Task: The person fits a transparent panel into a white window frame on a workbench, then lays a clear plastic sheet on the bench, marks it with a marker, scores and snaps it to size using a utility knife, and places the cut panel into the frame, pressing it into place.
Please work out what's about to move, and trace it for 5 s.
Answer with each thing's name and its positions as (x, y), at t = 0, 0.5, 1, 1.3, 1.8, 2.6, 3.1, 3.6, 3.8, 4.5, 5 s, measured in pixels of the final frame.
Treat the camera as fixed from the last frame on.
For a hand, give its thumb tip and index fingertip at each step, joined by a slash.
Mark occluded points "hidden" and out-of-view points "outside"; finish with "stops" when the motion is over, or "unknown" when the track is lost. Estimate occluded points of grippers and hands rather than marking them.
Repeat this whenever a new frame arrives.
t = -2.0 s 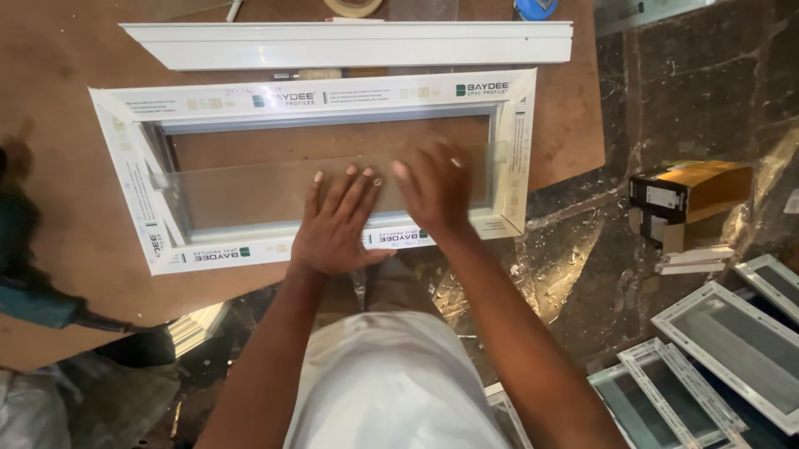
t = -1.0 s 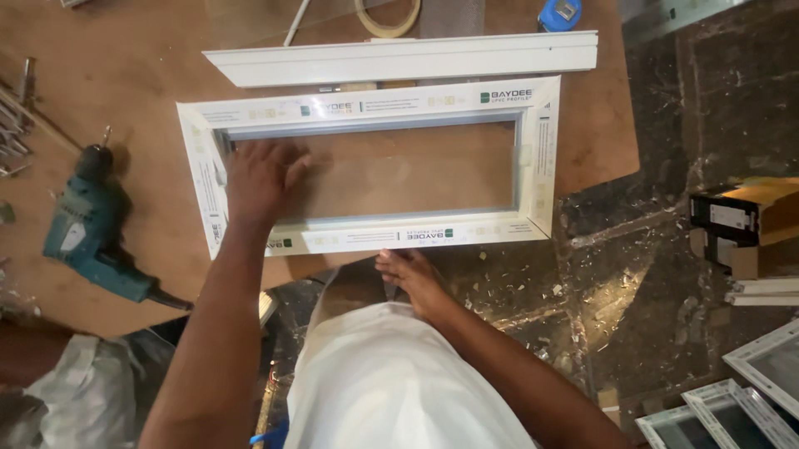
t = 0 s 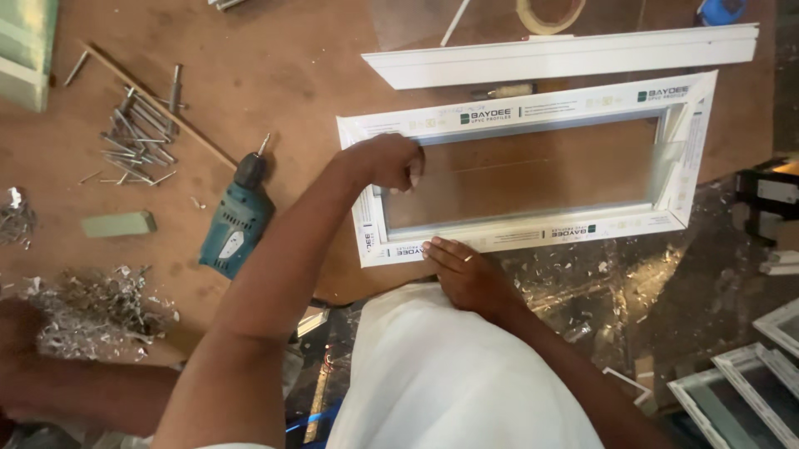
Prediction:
white rectangular window frame: (522, 172) (522, 172) (522, 172) (522, 172) (522, 172) (517, 163) (496, 158) (525, 173) stops
long ribbed transparent panel: (522, 191) (520, 193) (524, 172) (526, 172) (533, 115) (473, 147) (498, 210) (516, 201) (564, 209) (641, 169) (730, 121)
left hand: (401, 188)/(410, 182) (392, 196)/(409, 177) (396, 165)/(397, 152) (478, 164)/(453, 153) (437, 102)/(397, 92) (401, 226)/(383, 235) (440, 255)/(408, 265) (446, 202)/(406, 205) (451, 202)/(408, 199) (516, 239)/(498, 223) (529, 227)/(521, 203)
right hand: (446, 277)/(442, 271) (441, 277)/(427, 261) (447, 274)/(428, 260) (453, 278)/(431, 259) (450, 288)/(436, 266) (652, 211)/(649, 202) (655, 199)/(636, 195) (706, 124)/(698, 106) (673, 129)/(651, 117) (768, 189)/(737, 185) outside/(798, 168)

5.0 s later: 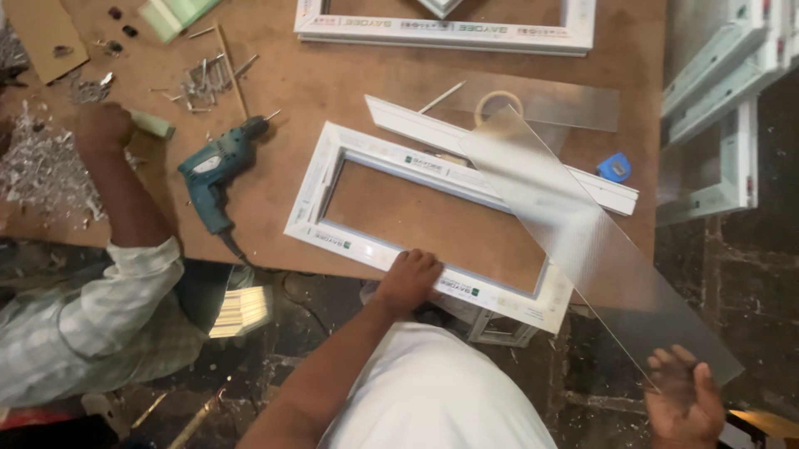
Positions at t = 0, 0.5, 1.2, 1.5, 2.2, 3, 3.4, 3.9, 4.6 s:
long ribbed transparent panel: (593, 249) (595, 313) (581, 364) (584, 311) (469, 85) (465, 98) stops
long ribbed transparent panel: (506, 100) (506, 100) (496, 80) (478, 68) (210, 102) (375, 175) (416, 187) (443, 151) (440, 165)
left hand: (438, 296)/(438, 270) (449, 121)/(445, 96) (493, 109)/(480, 87) (478, 80)/(466, 74) (186, 192)/(177, 214) (290, 231)/(274, 233) (381, 200)/(367, 194) (449, 161)/(430, 154) (452, 169)/(435, 165)
right hand: (709, 363)/(679, 350) (700, 393)/(668, 375) (651, 446)/(629, 444) (666, 387)/(639, 380) (555, 129)/(539, 129) (545, 121)/(541, 136) (577, 139)/(572, 153) (582, 208)/(581, 202) (581, 208)/(581, 203)

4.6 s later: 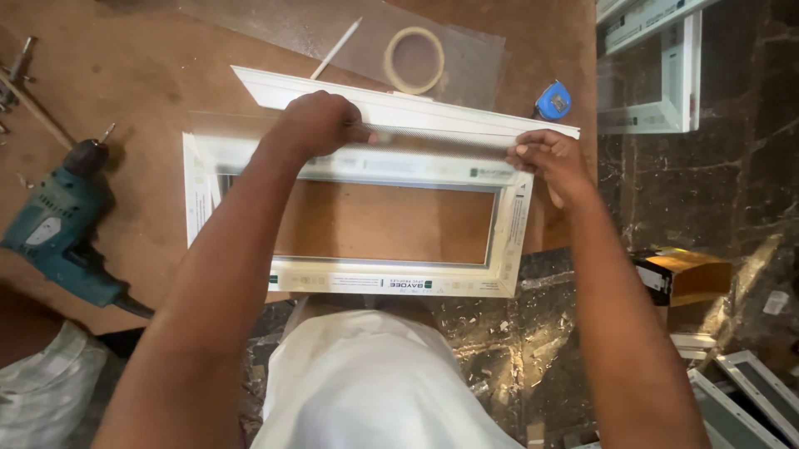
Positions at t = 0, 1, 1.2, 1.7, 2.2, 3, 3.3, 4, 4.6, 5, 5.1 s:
long ribbed transparent panel: (356, 152) (377, 152) (376, 153) (378, 154) (373, 175) (367, 189) stops
left hand: (371, 139)/(348, 135) (379, 138)/(363, 120) (379, 137)/(363, 120) (380, 138)/(362, 122) (378, 156)/(360, 145) (370, 175)/(351, 161) (367, 182)/(349, 168) (330, 223)/(301, 195) (336, 270)/(301, 235) stops
right hand: (520, 148)/(518, 141) (519, 156)/(515, 150) (519, 157)/(516, 150) (519, 155)/(517, 148) (510, 165)/(512, 162) (508, 176)/(515, 174) (507, 182)/(516, 176) (538, 198)/(539, 196) (508, 198)/(520, 192) (505, 189)/(517, 190) (505, 188)/(517, 189)

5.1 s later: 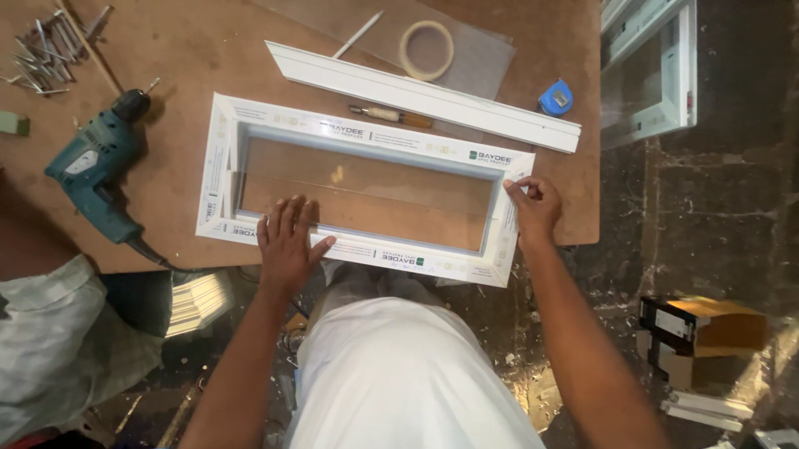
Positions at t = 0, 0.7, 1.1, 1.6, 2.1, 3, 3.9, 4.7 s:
long ribbed transparent panel: (385, 39) (385, 39) (385, 39) (371, 26) (370, 23) (145, 1) (117, 144) (257, 246)
long ribbed transparent panel: (370, 168) (373, 99) stops
yellow-handled cutter: (392, 116) (392, 116) (392, 116) (392, 116) (392, 116) (392, 116) (392, 116) (400, 49)
left hand: (332, 240)/(309, 202) (330, 236)/(309, 202) (312, 93)/(294, 71) (339, 16)/(342, 27) (341, 13)/(343, 18) (101, 39)/(124, 37) (100, 171)/(113, 170) (232, 272)/(243, 271)
right hand: (506, 183)/(518, 184) (510, 236)/(516, 234) (430, 289)/(436, 287) (433, 353)/(444, 349) (436, 352)/(443, 349) (399, 249)/(387, 251) (438, 152)/(440, 160) (400, 49)/(360, 47)

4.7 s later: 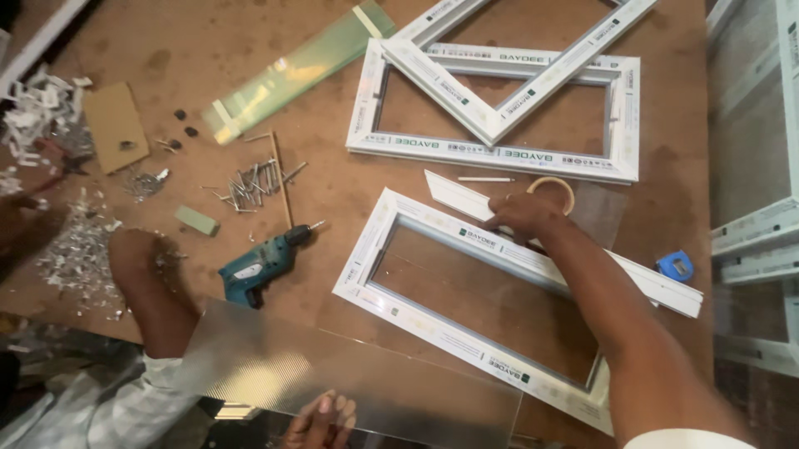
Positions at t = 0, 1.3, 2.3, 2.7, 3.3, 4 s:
white rectangular window frame: (484, 306) (484, 306) (481, 295) (486, 289) (489, 288) (490, 280)
long ribbed transparent panel: (350, 380) (345, 365) (380, 395) (393, 402) (409, 396) (431, 382)
yellow-handled cutter: (519, 237) (538, 236) outside outside outside outside
white mitred profile strip: (559, 243) (559, 243) (559, 243) (556, 238) (565, 232) (566, 222)
left hand: (323, 404)/(332, 404) (340, 376)/(348, 378) (347, 402)/(353, 402) (357, 408)/(363, 404) (370, 390)/(374, 386) (394, 372)/(398, 371)
right hand: (519, 237)/(485, 229) (511, 207)/(502, 194) (618, 438)/(610, 440) (614, 413)/(621, 428) (612, 387)/(619, 397) (621, 373)/(628, 384)

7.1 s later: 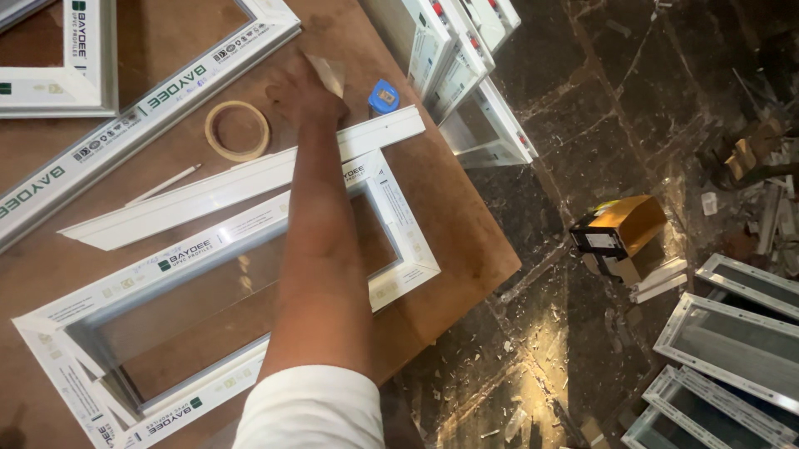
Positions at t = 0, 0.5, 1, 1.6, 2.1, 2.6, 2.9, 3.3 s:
white rectangular window frame: (235, 297) (235, 297) (235, 297) (235, 297) (235, 297) (255, 292) (239, 279) (239, 295)
yellow-handled cutter: hidden hidden hidden outside (510, 443) outside outside (494, 447)
short ribbed transparent offcut: (318, 90) (316, 85) (342, 121) (417, 400) (460, 366) (460, 388) (460, 384) (435, 374)
white mitred profile strip: (250, 178) (250, 178) (250, 178) (250, 178) (259, 176) (267, 174) (182, 199) hidden
left hand: (343, 107)/(288, 35) (341, 86)/(295, 17) (348, 90)/(283, 65) (424, 396)/(367, 359) (366, 327)/(333, 305) (351, 317)/(325, 295) (341, 299)/(313, 285) (337, 301)/(315, 281)

